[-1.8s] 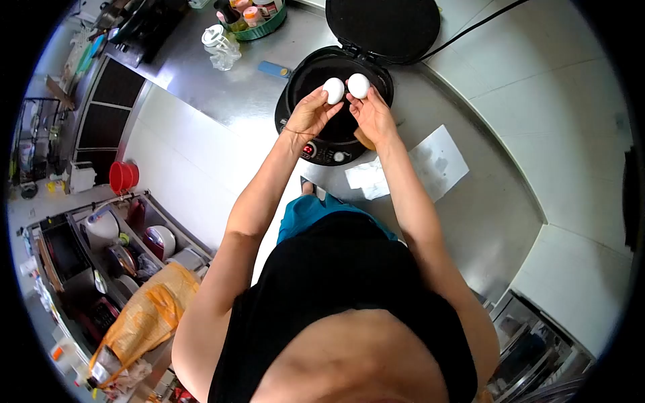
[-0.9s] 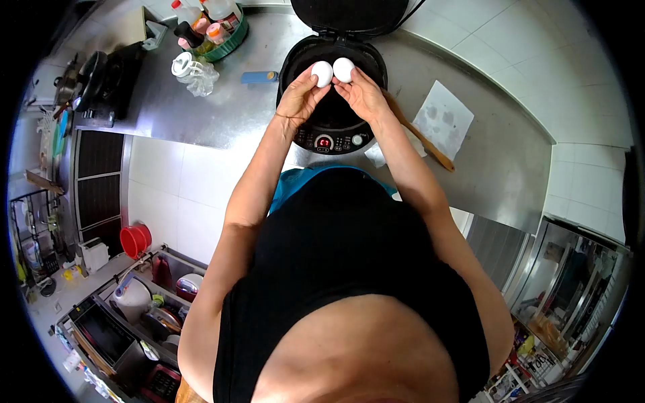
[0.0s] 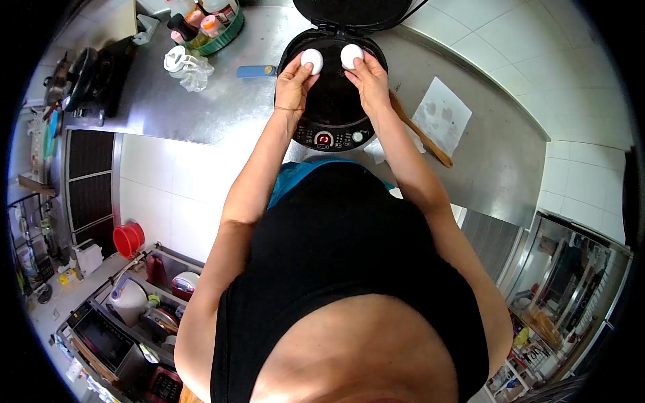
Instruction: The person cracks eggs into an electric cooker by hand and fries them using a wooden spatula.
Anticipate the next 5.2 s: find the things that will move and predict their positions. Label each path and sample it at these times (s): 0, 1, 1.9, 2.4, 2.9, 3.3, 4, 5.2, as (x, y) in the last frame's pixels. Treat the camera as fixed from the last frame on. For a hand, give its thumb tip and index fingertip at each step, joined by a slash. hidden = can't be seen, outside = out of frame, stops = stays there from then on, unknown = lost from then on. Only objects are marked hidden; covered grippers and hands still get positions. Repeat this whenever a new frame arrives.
white egg: (311, 61) (313, 56) (323, 46) (320, 56) (320, 59) (320, 59) (314, 55) (311, 27)
white egg: (352, 56) (359, 57) (341, 47) (337, 55) (336, 58) (337, 58) (350, 50) (363, 30)
left hand: (311, 63)/(309, 53) (308, 55)/(311, 52) (326, 57)/(320, 47) (322, 63)/(316, 53) (318, 67)/(314, 54) (314, 68)/(314, 54) (310, 62)/(316, 46) (305, 29)/(323, 18)
right hand: (354, 58)/(353, 51) (359, 41)/(349, 49) (331, 52)/(328, 41) (328, 59)/(324, 50) (331, 63)/(325, 54) (332, 62)/(326, 52) (348, 53)/(338, 41) (357, 30)/(340, 19)

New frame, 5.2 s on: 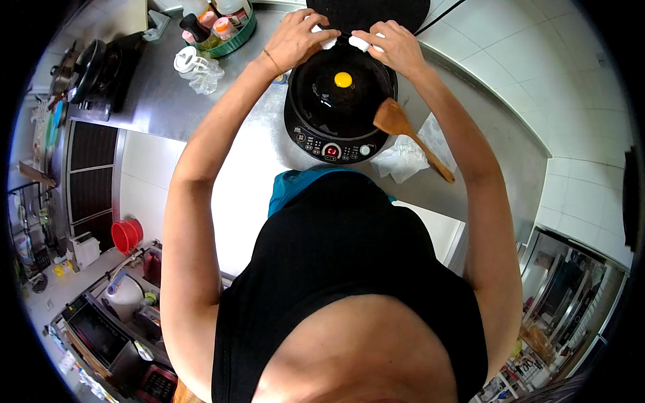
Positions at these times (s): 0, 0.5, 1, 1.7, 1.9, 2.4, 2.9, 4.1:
white egg: (326, 39) (326, 39) (328, 60) (333, 55) (325, 74) (328, 60) (321, 41) (325, 75)
white egg: (378, 45) (382, 41) (370, 60) (386, 61) (372, 82) (370, 66) (382, 60) (360, 78)
left hand: (321, 41)/(340, 31) (321, 42)/(339, 31) (319, 62)/(336, 51) (327, 58)/(344, 49) (321, 78)/(336, 70) (321, 57)/(335, 46) (323, 53)/(338, 39) (317, 74)/(328, 68)
right hand: (371, 45)/(356, 33) (371, 43)/(357, 27) (364, 60)/(352, 46) (376, 59)/(368, 44) (370, 81)/(358, 70) (365, 64)/(357, 50) (372, 59)/(364, 42) (359, 81)/(351, 65)

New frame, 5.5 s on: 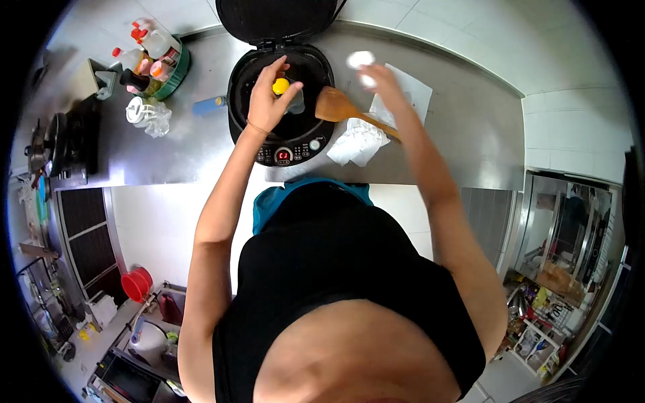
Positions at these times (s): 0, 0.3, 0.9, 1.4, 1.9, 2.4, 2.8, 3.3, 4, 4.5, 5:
white egg: (361, 60) (403, 96) stops
white egg: (369, 79) (359, 87) (338, 104) (297, 126) (294, 122) (284, 85) (284, 83) (284, 87) (285, 91) stops
left hand: (300, 84)/(286, 59) (292, 124)/(293, 116) (316, 171)/(319, 164) (264, 178)/(266, 170) (246, 159)/(249, 153) (279, 98)/(281, 76) (283, 91)/(279, 79) (284, 92)/(279, 84) (286, 97)/(282, 89) (282, 97)/(282, 88) (279, 100)/(279, 88)
right hand: (362, 66)/(358, 69) (397, 98)/(404, 102) (333, 108)/(330, 96) (293, 134)/(296, 118) (291, 132)/(295, 118) (282, 71)/(282, 80) (283, 84)/(281, 80) (285, 93)/(279, 79) (286, 98)/(279, 88) (294, 96)/(283, 84) (291, 98)/(280, 84)

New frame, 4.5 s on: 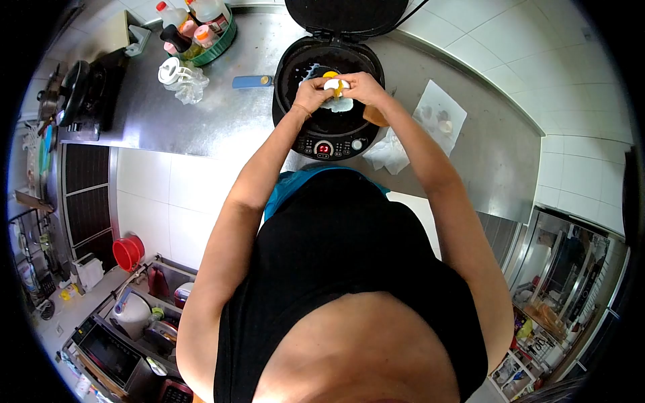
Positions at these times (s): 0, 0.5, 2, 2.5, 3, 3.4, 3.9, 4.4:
white egg: (337, 87) (335, 88) (322, 87) (314, 89) (306, 80) (314, 87) (320, 77) (313, 72)
left hand: (334, 91)/(334, 82) (329, 93)/(330, 82) (320, 96)/(323, 79) (313, 96)/(317, 76) (304, 88)/(309, 69) (309, 95)/(318, 77) (315, 85)/(323, 68) (312, 82)/(316, 63)
right hand: (343, 92)/(334, 79) (343, 94)/(333, 78) (352, 91)/(339, 79) (355, 86)/(342, 67) (358, 75)/(350, 61) (358, 75)/(352, 59) (353, 71)/(347, 54) (361, 71)/(361, 53)

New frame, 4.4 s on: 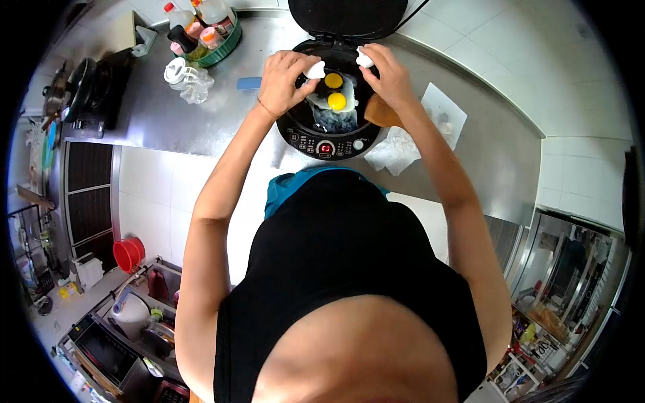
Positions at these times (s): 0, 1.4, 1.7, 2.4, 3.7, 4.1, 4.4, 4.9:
white egg: (315, 71) (315, 97) (321, 84) (325, 82) (339, 81) (355, 89) (374, 98) (387, 111)
left hand: (314, 81)/(318, 62) (308, 105)/(316, 87) (319, 91)/(324, 74) (324, 90)/(326, 73) (332, 94)/(330, 74) (347, 95)/(349, 81) (361, 98)/(374, 92) (376, 114)/(385, 105)
right hand: (362, 70)/(361, 52) (354, 94)/(346, 82) (357, 81)/(352, 67) (357, 82)/(355, 64) (343, 90)/(341, 68) (355, 98)/(357, 83) (386, 113)/(396, 90) (441, 133)/(444, 117)

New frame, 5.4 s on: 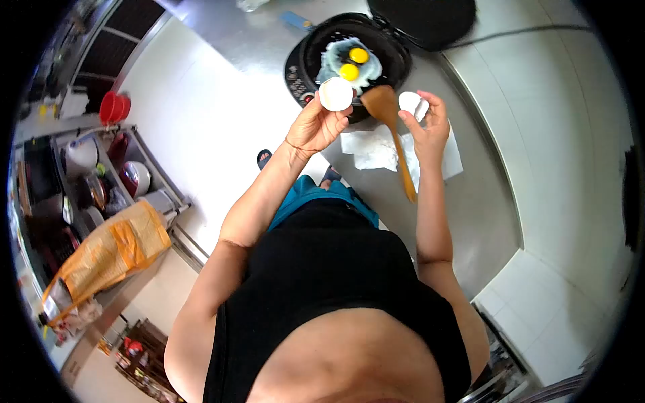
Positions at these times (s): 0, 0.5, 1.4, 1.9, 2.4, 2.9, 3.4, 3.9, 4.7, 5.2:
white egg: (413, 105) (268, 87) (388, 111) (375, 90) (361, 66) (376, 77) (359, 67) (365, 81) (361, 60) (358, 61)
white egg: (336, 95) (207, 74) (371, 44) (366, 37) (360, 36) (362, 38) (363, 42) (350, 39) (351, 31) (358, 35)
left hand: (313, 91)/(341, 80) (184, 76)/(214, 51) (365, 46)/(386, 43) (362, 44)/(382, 40) (354, 45)/(379, 41) (353, 40)/(379, 42) (353, 43)/(379, 45) (335, 42)/(361, 43) (344, 39)/(367, 33) (347, 38)/(373, 38)
right hand: (399, 110)/(418, 92) (258, 99)/(268, 70) (375, 108)/(401, 88) (363, 93)/(383, 67) (352, 74)/(361, 47) (366, 82)/(380, 54) (352, 73)/(360, 47) (360, 87)/(368, 62) (352, 68)/(358, 44) (350, 69)/(358, 44)

